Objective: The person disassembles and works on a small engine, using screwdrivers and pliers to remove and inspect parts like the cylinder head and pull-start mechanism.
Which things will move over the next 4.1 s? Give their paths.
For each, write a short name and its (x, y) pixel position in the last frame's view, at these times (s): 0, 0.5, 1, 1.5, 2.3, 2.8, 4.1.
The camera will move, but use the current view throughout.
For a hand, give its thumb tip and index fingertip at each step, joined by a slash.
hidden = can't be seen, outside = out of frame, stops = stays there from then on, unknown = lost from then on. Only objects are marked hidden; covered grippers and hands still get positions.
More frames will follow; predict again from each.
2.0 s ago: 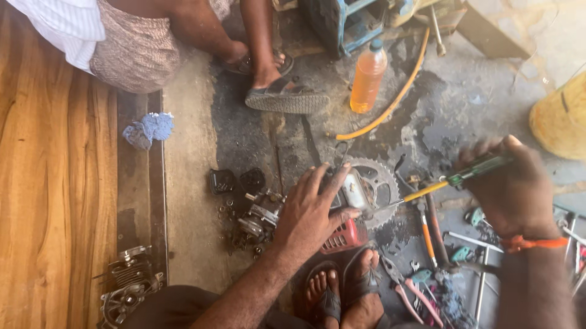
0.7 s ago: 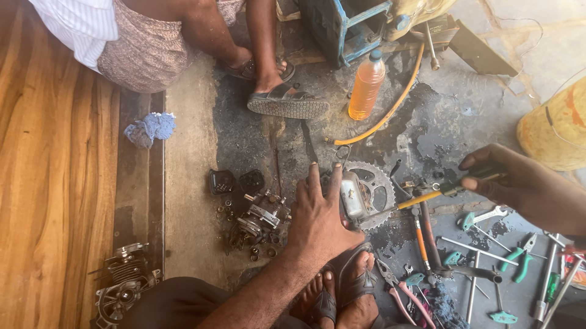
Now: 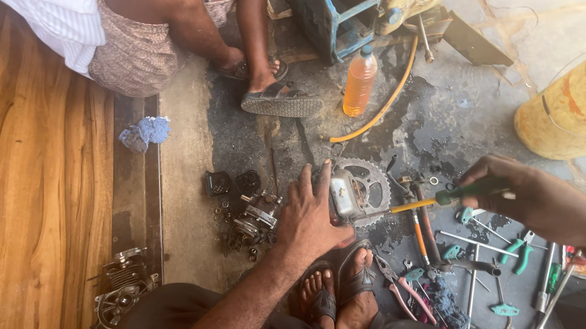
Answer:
screwdriver with green handle and yellow shaft: (428, 202) (426, 207) (428, 210) (426, 214) (427, 216) (422, 218) (406, 286)
small engine with silver muffler: (336, 203) (334, 204) (332, 203) (327, 202) (325, 205) (326, 205) (320, 200)
left hand: (349, 234)/(322, 162) (349, 237)/(321, 163) (342, 226)/(318, 164) (336, 228)/(314, 165) (336, 229)/(310, 164) (334, 227)/(309, 162) (331, 222)/(281, 174)
right hand: (456, 202)/(456, 194) (450, 217)/(441, 183) (430, 229)/(405, 199) (411, 236)/(401, 205) (401, 235)/(376, 211) (386, 235)/(362, 211) (314, 206)/(321, 167)

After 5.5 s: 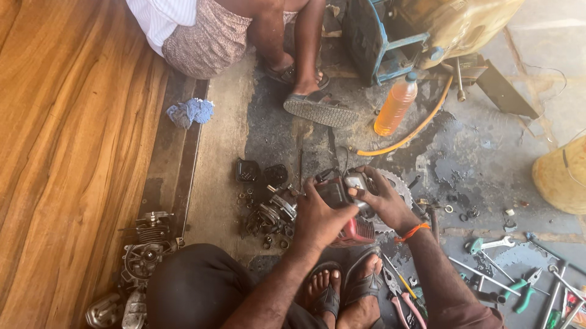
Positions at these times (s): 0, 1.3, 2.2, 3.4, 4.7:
red and black vented engine cover: (341, 215) (260, 197) (311, 129) (320, 132) (320, 132)
small engine with silver muffler: (352, 199) (348, 209) (349, 203) (396, 189) (394, 183)
left hand: (357, 209)/(310, 180) (279, 191)/(278, 157) (314, 137)/(314, 160) (401, 181)/(375, 154) (406, 210)/(398, 198)
right hand: (354, 194)/(359, 171) (358, 197)/(364, 173) (362, 197)/(374, 171) (435, 180)/(420, 181) (411, 199)/(405, 208)

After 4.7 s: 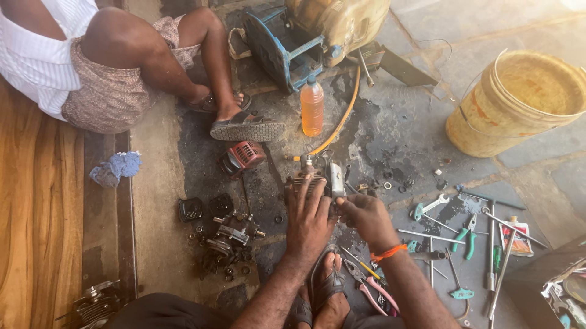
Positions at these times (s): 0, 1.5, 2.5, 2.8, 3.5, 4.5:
screwdriver with green handle and yellow shaft: (375, 275) (404, 209) (402, 207) (403, 211) (401, 196) (395, 196)
right hand: (340, 198)/(339, 207) (440, 205)/(433, 216) (434, 204)/(429, 216) (431, 205)/(429, 221) (438, 191)/(433, 193) (409, 205)/(397, 187)

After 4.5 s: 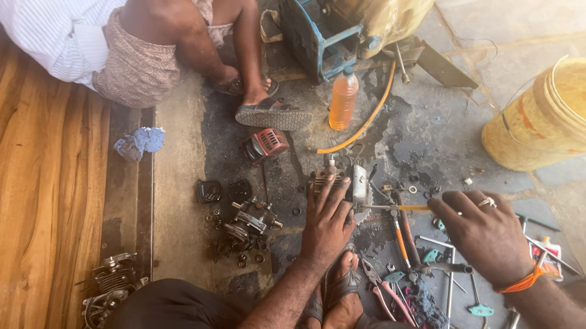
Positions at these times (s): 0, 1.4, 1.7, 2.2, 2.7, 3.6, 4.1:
screwdriver with green handle and yellow shaft: (428, 208) (434, 213) (433, 221) (435, 212) (434, 216) (389, 236) (400, 244)
right hand: (440, 218)/(429, 198) (403, 223)/(401, 210) (393, 218)/(394, 215) (393, 218)/(392, 211) (393, 221)/(380, 201) (363, 205)/(363, 210) (387, 214)/(382, 215)

